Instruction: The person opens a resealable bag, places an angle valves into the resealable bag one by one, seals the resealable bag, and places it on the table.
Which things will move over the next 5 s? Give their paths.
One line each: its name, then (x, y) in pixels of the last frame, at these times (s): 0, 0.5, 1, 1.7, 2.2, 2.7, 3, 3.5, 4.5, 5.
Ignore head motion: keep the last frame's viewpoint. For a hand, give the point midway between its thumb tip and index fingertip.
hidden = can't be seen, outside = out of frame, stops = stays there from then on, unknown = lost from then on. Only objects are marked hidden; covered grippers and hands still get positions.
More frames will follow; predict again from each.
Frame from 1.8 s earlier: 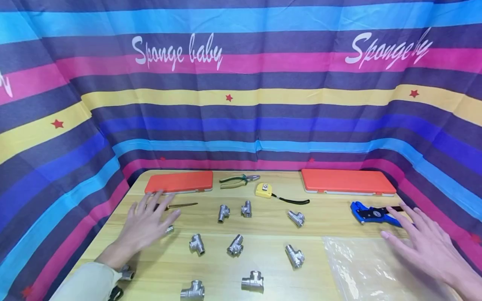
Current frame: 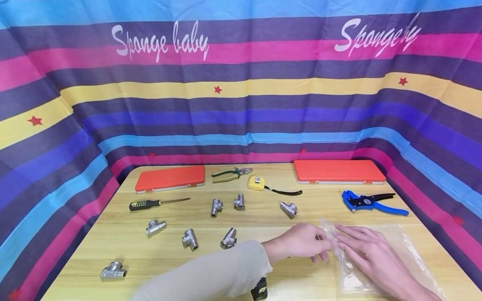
clear resealable plastic bag: (378, 259) (380, 257) (380, 259) (375, 253) (376, 253) (378, 257) (376, 260) (376, 261) (367, 258) (365, 248)
left hand: (334, 252) (337, 248) (344, 247) (341, 254) (339, 250) (341, 251) (335, 248) (333, 244) (323, 233) (331, 250)
right hand: (337, 245) (342, 243) (343, 249) (343, 246) (342, 245) (346, 248) (353, 246) (343, 246) (342, 240) (340, 229)

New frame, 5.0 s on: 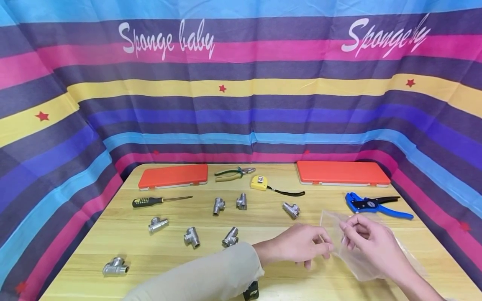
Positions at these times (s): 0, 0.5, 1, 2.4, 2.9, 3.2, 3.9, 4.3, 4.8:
clear resealable plastic bag: (369, 251) (367, 252) (365, 255) (361, 252) (362, 250) (362, 249) (348, 248) stops
left hand: (334, 252) (328, 249) (320, 247) (332, 236) (340, 229) (345, 231) (311, 228) (244, 203) (217, 205)
right hand: (343, 231) (336, 258) (352, 253) (376, 238) (373, 246) (361, 232) (350, 233) (348, 235) (347, 239)

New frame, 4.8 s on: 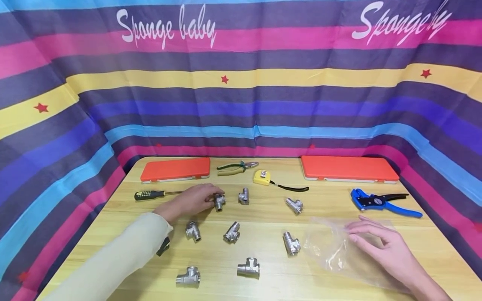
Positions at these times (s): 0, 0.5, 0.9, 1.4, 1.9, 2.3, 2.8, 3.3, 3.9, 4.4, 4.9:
silver angle valve: (219, 201) (232, 208) (296, 232) (327, 250) (349, 258) stops
silver angle valve: (291, 243) (291, 243) (291, 243) (291, 243) (291, 243) (291, 244) (293, 243) (316, 243) (337, 246) stops
silver angle valve: (294, 205) (294, 205) (294, 205) (294, 205) (294, 205) (294, 205) (294, 205) (294, 205) (297, 206) (297, 208) (292, 219)
left hand: (218, 200) (228, 213) (287, 235) (319, 252) (316, 240) (285, 238) (287, 245) (310, 249) (297, 215) (291, 210) (286, 225)

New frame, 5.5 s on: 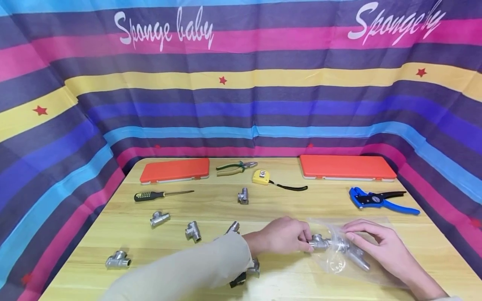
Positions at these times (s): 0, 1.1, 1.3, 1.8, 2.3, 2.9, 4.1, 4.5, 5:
silver angle valve: (319, 243) (347, 250) (347, 250) (347, 250) (347, 250) hidden hidden hidden hidden
silver angle valve: (243, 196) (243, 195) (243, 196) (276, 223) (320, 244) (337, 244) (337, 244) (337, 244) hidden
silver angle valve: (233, 227) (233, 227) (233, 227) (233, 227) (233, 227) (233, 227) (253, 230) (313, 246) (341, 246)
left hand: (313, 253) (241, 194) (239, 200) (272, 228) (319, 248) (270, 230) (247, 237) (304, 248) (330, 253)

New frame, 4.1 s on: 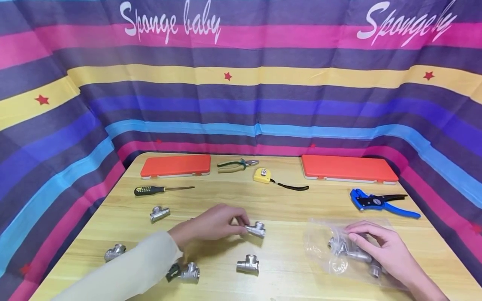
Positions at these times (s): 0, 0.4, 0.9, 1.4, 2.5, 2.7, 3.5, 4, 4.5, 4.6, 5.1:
silver angle valve: (256, 229) (315, 246) (343, 247) (343, 247) (343, 247) (343, 247) (343, 247) (343, 247) hidden hidden hidden
silver angle valve: (194, 228) (194, 228) (194, 228) hidden (188, 239) (191, 239) (246, 229) (318, 248) (336, 251) (341, 253) (344, 257)
left hand: (248, 236) (305, 249) (331, 254) (253, 223) (181, 244) (182, 244) (239, 233) (308, 249) (327, 254) (332, 255) (278, 242)

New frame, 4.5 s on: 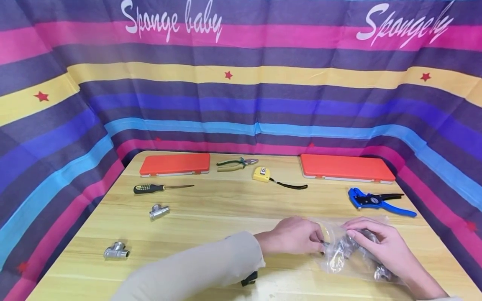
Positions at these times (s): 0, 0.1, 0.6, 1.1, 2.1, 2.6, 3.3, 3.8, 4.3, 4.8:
silver angle valve: (247, 262) (247, 262) (247, 262) (247, 262) (246, 264) (281, 241) (334, 248) hidden hidden hidden
left hand: (326, 252) (331, 252) (278, 240) (248, 259) (238, 267) (273, 248) (328, 250) (287, 244) (212, 244) (191, 269)

